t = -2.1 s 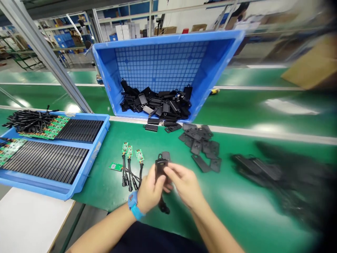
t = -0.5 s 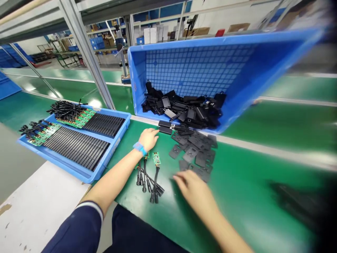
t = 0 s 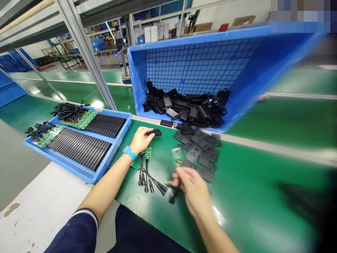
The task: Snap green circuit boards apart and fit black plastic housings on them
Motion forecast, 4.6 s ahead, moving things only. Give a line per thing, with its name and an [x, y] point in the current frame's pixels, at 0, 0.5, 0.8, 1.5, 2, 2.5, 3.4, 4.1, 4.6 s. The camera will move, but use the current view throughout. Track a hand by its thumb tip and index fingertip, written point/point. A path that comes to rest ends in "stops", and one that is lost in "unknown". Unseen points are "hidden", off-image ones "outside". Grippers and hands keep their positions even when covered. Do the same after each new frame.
green circuit board with cables: [177, 157] [180, 196] [167, 183] [175, 180] [169, 176] [171, 179] [164, 170] hidden hidden
black plastic housing with loop: [154, 133] [163, 182] [170, 177] [174, 180] [169, 176] [170, 178] [164, 172] [176, 174] [176, 176]
flat black plastic cover: [198, 185] [198, 185] [198, 185] [198, 185] [198, 185] [198, 185] [200, 187] [177, 174] [178, 177]
left hand: [155, 136]/[153, 131] [158, 161]/[160, 172] [158, 163]/[173, 170] [167, 169]/[174, 168] [171, 171]/[170, 168] [173, 175]/[172, 170] [165, 166]/[167, 167] [185, 184]/[183, 174] [185, 183]/[177, 165]
right hand: [177, 168]/[177, 170] [189, 197]/[187, 193] [179, 198]/[177, 192] [183, 196]/[184, 200] [178, 191]/[178, 196] [179, 191]/[177, 199] [199, 190]/[206, 185] [192, 176]/[188, 167] [180, 178]/[183, 177]

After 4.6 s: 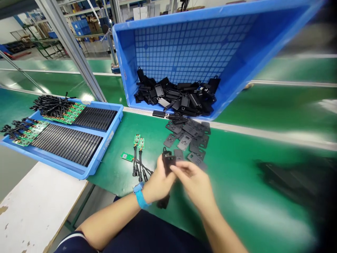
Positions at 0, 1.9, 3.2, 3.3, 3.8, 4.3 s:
green circuit board with cables: [141, 143] [143, 144] [153, 152] [153, 152] [154, 151] [158, 153]
black plastic housing with loop: [158, 114] [132, 113] [154, 153] [154, 153] [155, 152] [158, 154]
left hand: [177, 170]/[169, 153] [140, 113]/[140, 113] [158, 150]/[153, 145] [158, 150]/[153, 145] [157, 149]/[157, 146] [160, 150]/[160, 147]
right hand: [173, 166]/[175, 165] [142, 153]/[143, 158] [163, 172]/[164, 177] [163, 172]/[164, 176] [162, 167]/[160, 171] [166, 168]/[163, 170]

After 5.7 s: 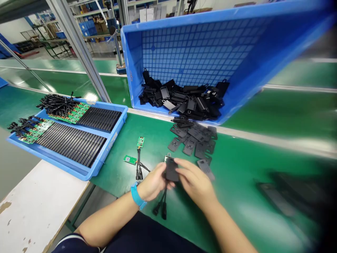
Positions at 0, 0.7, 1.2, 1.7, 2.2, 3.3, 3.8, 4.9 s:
black plastic housing with loop: [170, 169] [173, 169] [179, 176] [214, 182] [262, 191] stops
flat black plastic cover: [172, 170] [174, 170] [180, 177] [217, 183] [262, 191] stops
green circuit board with cables: [141, 142] [141, 142] [141, 142] hidden hidden [180, 167] [172, 170] [168, 169]
left hand: [167, 163]/[172, 168] [174, 173]/[176, 168] [182, 187]/[177, 165] [159, 140]/[156, 135] [178, 115]/[179, 102] [167, 167]/[164, 158] [157, 155]/[169, 156] [169, 165]/[170, 159]

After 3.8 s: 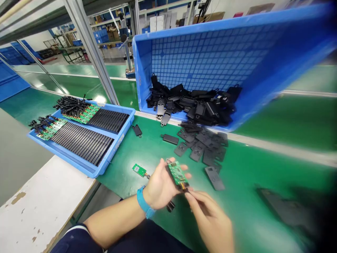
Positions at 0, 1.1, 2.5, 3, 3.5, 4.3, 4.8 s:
black plastic housing with loop: [176, 176] [172, 174] [186, 175] [192, 186] [276, 204] stops
flat black plastic cover: [215, 178] [215, 178] [189, 175] [194, 186] [276, 204] stops
green circuit board with cables: [140, 170] [140, 170] [140, 170] [140, 170] [140, 170] [170, 167] [171, 169]
black plastic housing with loop: [137, 131] [137, 131] [137, 131] [137, 131] [137, 129] [168, 168] [170, 169]
left hand: [163, 158]/[175, 160] [175, 169]/[175, 163] [194, 174]/[199, 174] [207, 200]/[204, 182] [146, 129]/[137, 126] [163, 159]/[168, 155] [160, 157]/[169, 156]
right hand: [188, 196]/[186, 197] [181, 188]/[178, 191] [201, 178]/[195, 179] [208, 183]/[198, 177] [200, 178]/[199, 175] [183, 188]/[178, 190] [182, 190]/[178, 190]

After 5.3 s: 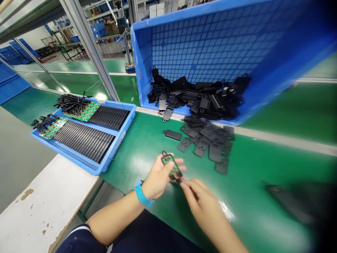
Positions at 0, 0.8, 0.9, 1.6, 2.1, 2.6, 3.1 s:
green circuit board with cables: [172, 167] [175, 167] [174, 166] [150, 148] [168, 151] hidden hidden
black plastic housing with loop: [172, 167] [176, 167] [175, 166] [151, 149] [167, 153] [176, 160] [190, 169]
flat black plastic cover: [184, 144] [184, 144] [184, 144] [183, 144] [177, 157] [175, 160] [181, 166]
left hand: [174, 162]/[173, 156] [178, 163]/[178, 158] [177, 163]/[177, 157] [151, 144]/[153, 145] [167, 155]/[170, 153] [179, 167]/[175, 155] [184, 174]/[181, 161]
right hand: [183, 184]/[179, 188] [183, 182]/[180, 183] [183, 181]/[179, 183] [177, 144]/[184, 142] [183, 155]/[180, 156] [182, 162]/[180, 160] [192, 168]/[189, 163]

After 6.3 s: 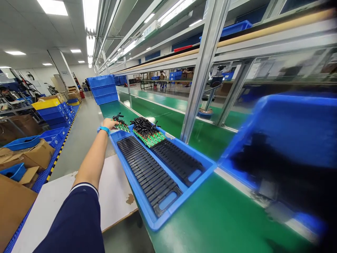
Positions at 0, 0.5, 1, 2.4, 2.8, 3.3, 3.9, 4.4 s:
green circuit board panel with cables: [122, 126] [136, 200] hidden hidden hidden hidden hidden hidden
green circuit board panel with cables: [123, 129] [139, 189] [154, 204] stops
left hand: [119, 122]/[118, 122] [135, 169]/[132, 167] outside unknown

